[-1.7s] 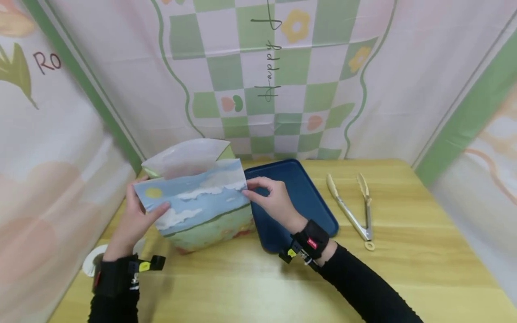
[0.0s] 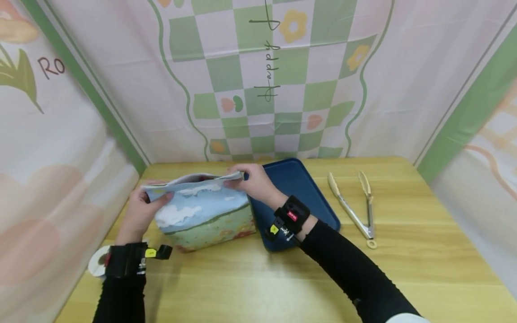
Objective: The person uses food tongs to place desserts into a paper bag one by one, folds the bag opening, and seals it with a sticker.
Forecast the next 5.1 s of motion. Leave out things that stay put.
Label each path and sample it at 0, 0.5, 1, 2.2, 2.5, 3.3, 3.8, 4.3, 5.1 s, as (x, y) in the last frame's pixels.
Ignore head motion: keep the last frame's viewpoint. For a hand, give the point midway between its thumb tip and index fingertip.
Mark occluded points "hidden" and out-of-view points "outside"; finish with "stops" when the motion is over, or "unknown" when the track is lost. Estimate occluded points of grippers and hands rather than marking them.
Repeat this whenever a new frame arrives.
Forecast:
landscape-print paper bag: (203, 211) (202, 212) (203, 213) (205, 211) (201, 209) (203, 193) stops
roll of blue and white stickers: (99, 262) (99, 262) (99, 262) (99, 262) (99, 262) (99, 262) (115, 265) (120, 264) (218, 256)
left hand: (177, 191) (179, 191) (180, 191) (185, 209) (183, 203) (144, 236) (115, 267) (124, 273) (216, 272)
right hand: (233, 182) (227, 182) (230, 180) (238, 203) (237, 200) (255, 200) (259, 239) (254, 249) (238, 258)

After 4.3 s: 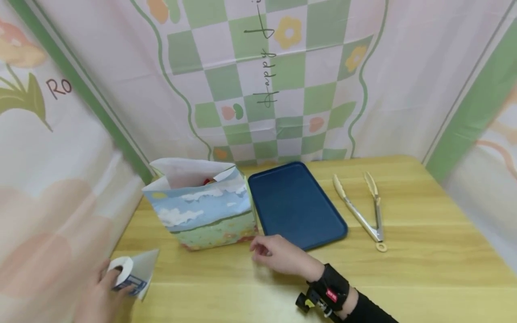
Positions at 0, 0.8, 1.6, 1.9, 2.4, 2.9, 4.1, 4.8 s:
roll of blue and white stickers: (126, 275) (216, 268) (237, 259) (238, 258) (237, 258) (237, 257) (244, 261) (241, 261)
left hand: (134, 283) (221, 281) (249, 268) (250, 268) (249, 270) (250, 268) (250, 264) (242, 259)
right hand: (259, 256) (242, 266) (245, 255) (244, 258) (245, 261) (248, 260) (252, 254) (255, 264)

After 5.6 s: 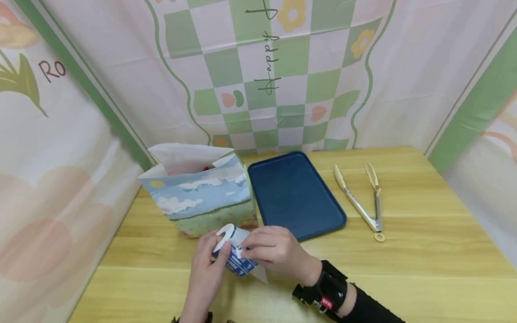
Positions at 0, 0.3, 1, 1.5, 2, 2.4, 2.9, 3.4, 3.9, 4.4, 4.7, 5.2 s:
landscape-print paper bag: (200, 191) (200, 191) (200, 191) (200, 191) (200, 191) (200, 191) (200, 191) (203, 195) (205, 204) (207, 205) stops
roll of blue and white stickers: (234, 249) (233, 249) (220, 246) (181, 248) (131, 263) (130, 255) (109, 260) stops
blue and white sticker: (242, 253) (241, 254) (239, 252) (245, 249) (259, 230) (265, 174) (256, 141) (240, 133) (225, 138) (216, 140) (220, 148) (222, 162)
left hand: (237, 245) (236, 245) (221, 243) (180, 247) (133, 260) (134, 251) (154, 185) (168, 175) (179, 183) (183, 189) (181, 197) (187, 201)
right hand: (250, 257) (250, 259) (250, 263) (255, 256) (270, 229) (280, 184) (259, 157) (247, 152) (240, 159) (242, 164) (245, 168) (239, 188)

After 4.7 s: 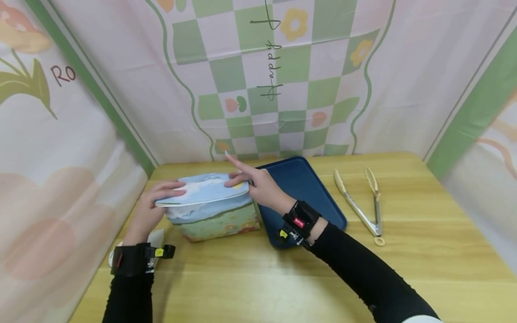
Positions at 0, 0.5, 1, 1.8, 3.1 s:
blue and white sticker: (224, 152) (226, 165) (214, 196) (214, 208) hidden
right hand: (248, 171) (242, 190) (230, 194) (219, 198) unknown

